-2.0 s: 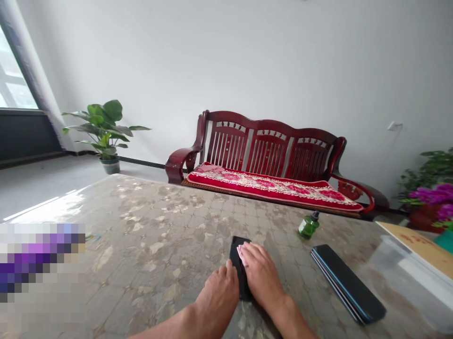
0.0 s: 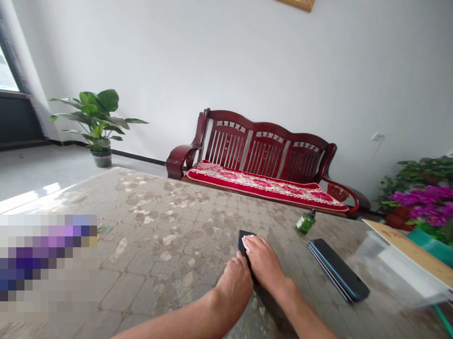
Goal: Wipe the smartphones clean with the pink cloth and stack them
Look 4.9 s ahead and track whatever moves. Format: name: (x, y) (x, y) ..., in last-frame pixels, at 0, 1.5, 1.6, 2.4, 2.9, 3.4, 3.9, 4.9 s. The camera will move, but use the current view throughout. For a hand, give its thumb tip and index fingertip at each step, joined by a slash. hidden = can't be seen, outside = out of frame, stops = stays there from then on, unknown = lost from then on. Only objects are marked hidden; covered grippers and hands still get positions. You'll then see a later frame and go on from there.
pink cloth: (246, 242) (240, 234) (241, 237) (251, 257) (250, 259) (249, 258) (257, 246) (257, 242)
left hand: (244, 276)/(247, 262) (239, 274)/(242, 262) (239, 274)/(242, 263) (235, 272)/(238, 279) (238, 246)/(253, 247) (237, 254)/(252, 242) (243, 266)/(233, 249) (248, 286)/(239, 264)
right hand: (250, 249)/(242, 241) (242, 242)/(232, 236) (242, 246)/(233, 240) (254, 265)/(244, 265) (252, 266)/(243, 265) (250, 265)/(243, 264) (257, 255)/(248, 247) (259, 248)/(250, 240)

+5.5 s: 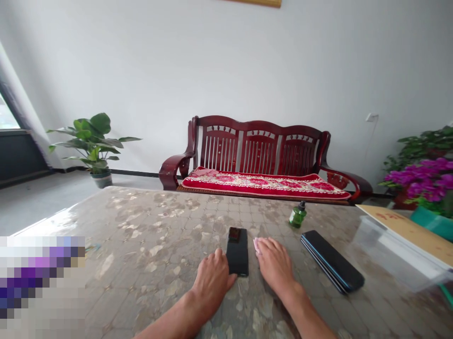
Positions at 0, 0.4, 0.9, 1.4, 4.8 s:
black smartphone: (237, 250) (237, 250) (235, 257) (254, 260) (169, 261)
stack of dark smartphones: (331, 260) (331, 260) (331, 260) (331, 260) (168, 268)
left hand: (231, 273)/(225, 264) (229, 265)/(235, 252) (242, 260)/(240, 262) (255, 279)/(253, 274) (178, 242)/(179, 245)
right hand: (261, 248)/(255, 241) (251, 255)/(247, 243) (239, 257)/(238, 247) (249, 247)/(245, 243) unknown

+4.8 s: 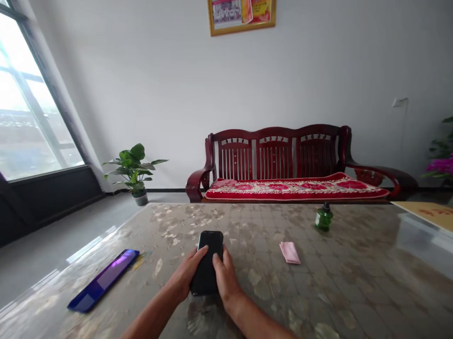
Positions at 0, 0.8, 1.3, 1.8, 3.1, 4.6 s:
black smartphone: (208, 261) (194, 266) stops
stack of dark smartphones: (208, 267) (193, 272) (193, 271) (194, 270) stops
pink cloth: (290, 252) (290, 252) (290, 252) (290, 252) (286, 250) (271, 242)
left hand: (212, 246)/(213, 250) (200, 253)/(195, 264) unknown

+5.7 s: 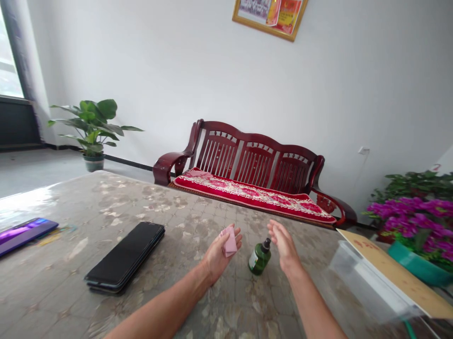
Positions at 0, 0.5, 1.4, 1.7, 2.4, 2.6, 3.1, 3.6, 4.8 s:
pink cloth: (229, 241) (236, 239) (249, 245) (246, 244) (239, 242) (237, 241) (237, 243) (233, 245) (211, 256)
green spray bottle: (259, 258) (258, 259) (259, 258) (258, 258) (258, 258) (259, 258) (259, 258) hidden (299, 258)
left hand: (230, 233)/(232, 226) (237, 230)/(235, 222) (247, 236)/(245, 228) (244, 236)/(243, 228) (236, 235)/(236, 227) (234, 233)/(234, 225) (234, 235)/(234, 227) (226, 235)/(233, 226) (213, 245)/(217, 241)
right hand: (272, 227)/(268, 223) (258, 227)/(254, 230) (257, 231)/(254, 234) (253, 231)/(254, 234) (253, 233)/(254, 233) unknown

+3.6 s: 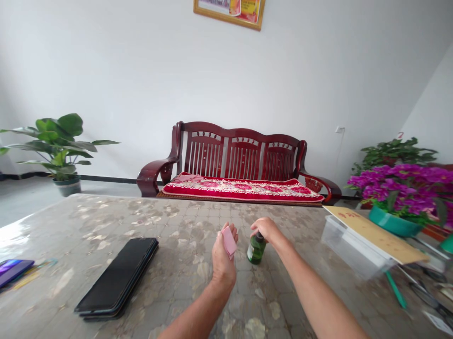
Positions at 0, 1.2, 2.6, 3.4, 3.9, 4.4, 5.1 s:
black smartphone: (121, 271) (121, 271) (121, 271) (126, 270) (115, 271) (202, 273) (217, 271)
pink cloth: (229, 241) (208, 257) (224, 255) hidden hidden (234, 245) (236, 241)
green spray bottle: hidden (292, 240) (284, 228) stops
left hand: (221, 234)/(226, 223) (209, 246)/(213, 240) (213, 243)/(213, 231) (146, 257)/(140, 246) (142, 247)/(137, 236) (211, 261)/(208, 240) (226, 259)/(216, 246)

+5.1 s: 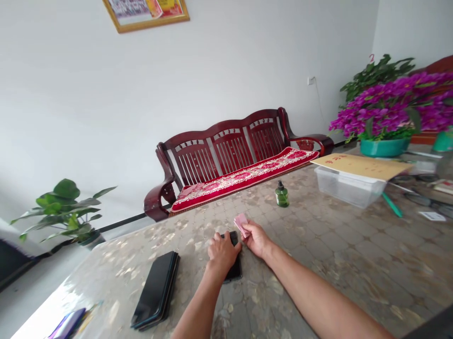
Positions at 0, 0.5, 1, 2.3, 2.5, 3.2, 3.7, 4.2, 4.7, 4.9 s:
black smartphone: (231, 255) (232, 256) (231, 256) (231, 256) (229, 258) (231, 258) (230, 259) (230, 257) (225, 234) (224, 233)
stack of dark smartphones: (156, 289) (156, 289) (156, 289) (156, 289) (156, 289) (160, 290) (159, 266) stops
pink cloth: (242, 225) (243, 226) (234, 242) (228, 254) (227, 241) (227, 242) (226, 242) (226, 242) (223, 226) (226, 234)
left hand: (238, 242)/(228, 236) (227, 277)/(231, 253) (228, 281)/(237, 273) unknown
right hand: (242, 218)/(238, 218) (244, 227)/(243, 223) (237, 250)/(227, 248) (229, 248)/(230, 252) (230, 240)/(230, 245) (227, 241)/(229, 246) (227, 242)/(228, 246) (229, 241)/(227, 246) (221, 230)/(221, 224) (228, 234)/(221, 237)

